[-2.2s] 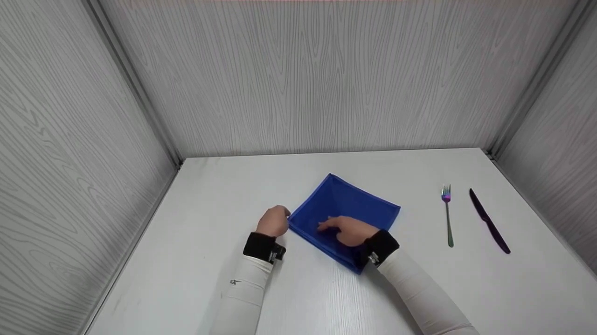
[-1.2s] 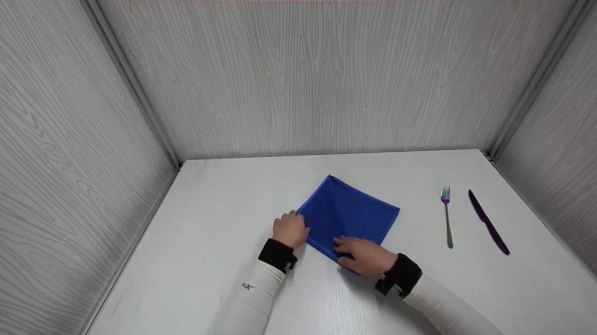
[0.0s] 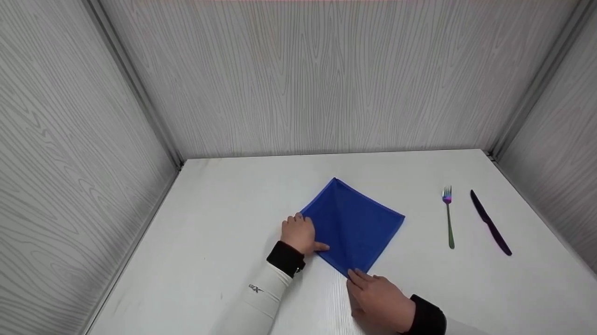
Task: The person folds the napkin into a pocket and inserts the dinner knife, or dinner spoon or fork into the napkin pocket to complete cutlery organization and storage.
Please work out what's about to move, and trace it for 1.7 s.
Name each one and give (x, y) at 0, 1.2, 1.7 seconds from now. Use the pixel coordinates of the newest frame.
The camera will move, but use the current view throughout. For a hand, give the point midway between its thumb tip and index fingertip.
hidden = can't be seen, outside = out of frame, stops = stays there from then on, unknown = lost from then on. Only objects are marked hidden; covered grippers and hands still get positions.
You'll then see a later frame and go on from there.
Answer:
right hand: (346, 292) (312, 209) (320, 195)

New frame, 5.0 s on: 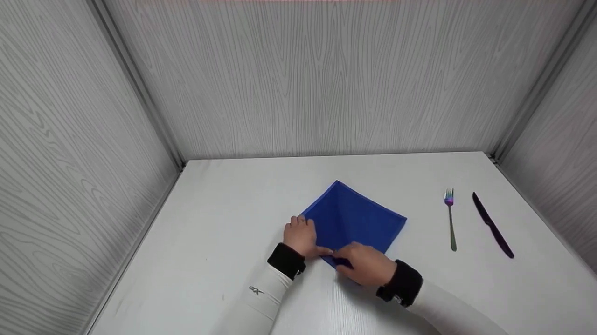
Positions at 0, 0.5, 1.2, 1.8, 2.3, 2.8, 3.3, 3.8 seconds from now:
blue cloth napkin: (353, 225) (352, 225) (351, 221) (349, 221) (345, 217) stops
left hand: (316, 234) (301, 226) (307, 232) (303, 239) (310, 249) (309, 239) (309, 233) (313, 240)
right hand: (331, 257) (340, 272) (363, 255) (362, 256) (369, 247) (375, 247) (373, 248) (378, 238)

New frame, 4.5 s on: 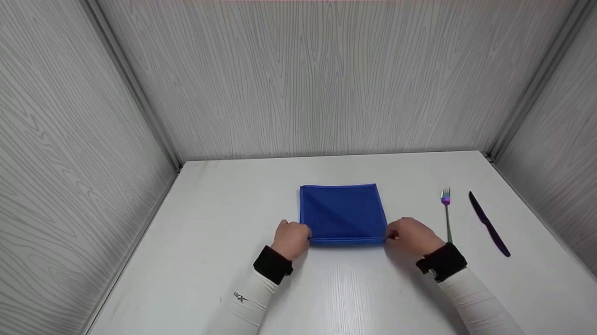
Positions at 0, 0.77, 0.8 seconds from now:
left hand: (304, 234) (301, 222) (301, 220)
right hand: (384, 237) (385, 220) (386, 218)

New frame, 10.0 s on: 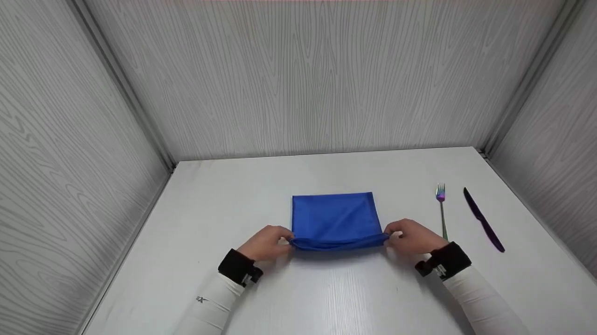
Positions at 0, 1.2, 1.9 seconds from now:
left hand: (289, 241) (290, 221) (290, 222)
right hand: (382, 237) (374, 222) (375, 222)

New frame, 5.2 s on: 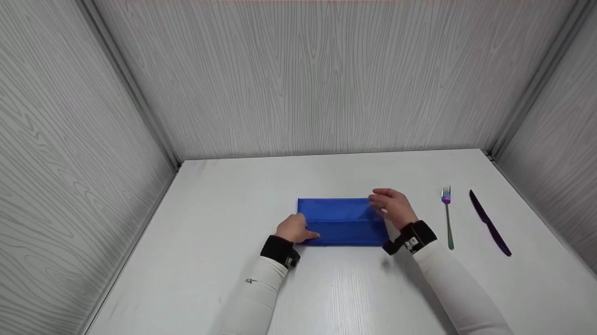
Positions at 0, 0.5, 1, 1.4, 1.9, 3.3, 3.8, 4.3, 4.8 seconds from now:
blue cloth napkin: (341, 221) (342, 222) (341, 223) (342, 222) (341, 225) (335, 233) stops
left hand: (309, 231) (309, 231) (309, 231) (309, 231) (309, 229) (295, 213) (296, 216) (297, 225) (299, 226)
right hand: (367, 190) (360, 198) (360, 203) (357, 200) (361, 207) (363, 237) (364, 236) stops

